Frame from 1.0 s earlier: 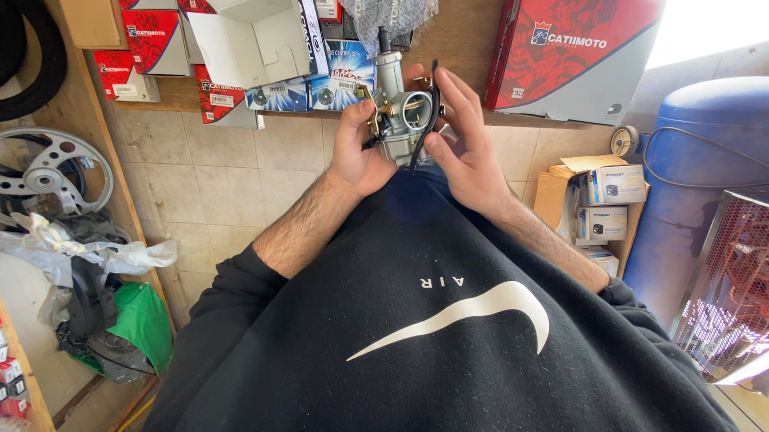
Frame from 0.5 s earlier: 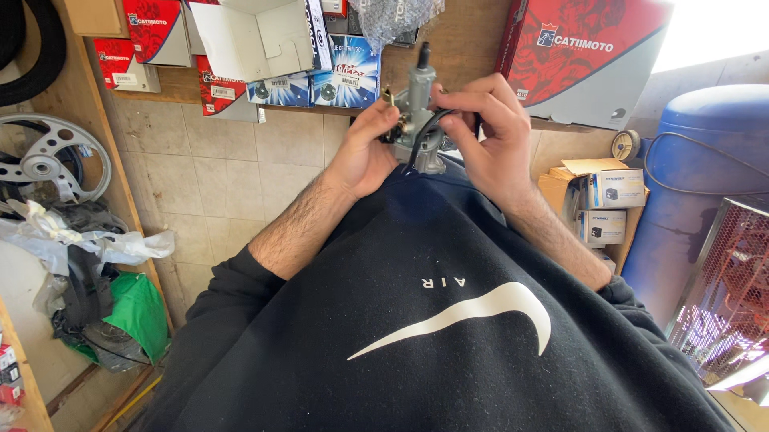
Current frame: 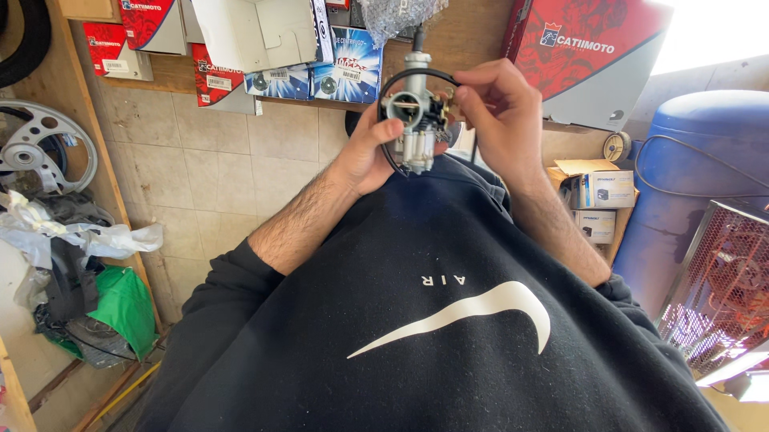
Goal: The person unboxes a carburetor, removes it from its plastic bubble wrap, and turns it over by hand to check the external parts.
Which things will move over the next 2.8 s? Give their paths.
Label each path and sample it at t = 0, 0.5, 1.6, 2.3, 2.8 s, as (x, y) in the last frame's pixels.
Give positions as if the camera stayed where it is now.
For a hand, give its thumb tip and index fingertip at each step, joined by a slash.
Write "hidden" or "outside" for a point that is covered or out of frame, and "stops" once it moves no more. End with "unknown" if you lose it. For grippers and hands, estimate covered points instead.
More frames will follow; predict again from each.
silver metal carburetor with black hose: (417, 116) (407, 88) (432, 85) (460, 76) (498, 63)
left hand: (405, 127)/(425, 89) (430, 123)/(393, 57) (399, 69)/(427, 60) (423, 50)/(452, 68) unknown
right hand: (461, 89)/(458, 82) (424, 128)/(463, 42) (416, 118)/(462, 33) (424, 110)/(491, 29) (461, 86)/(514, 33)

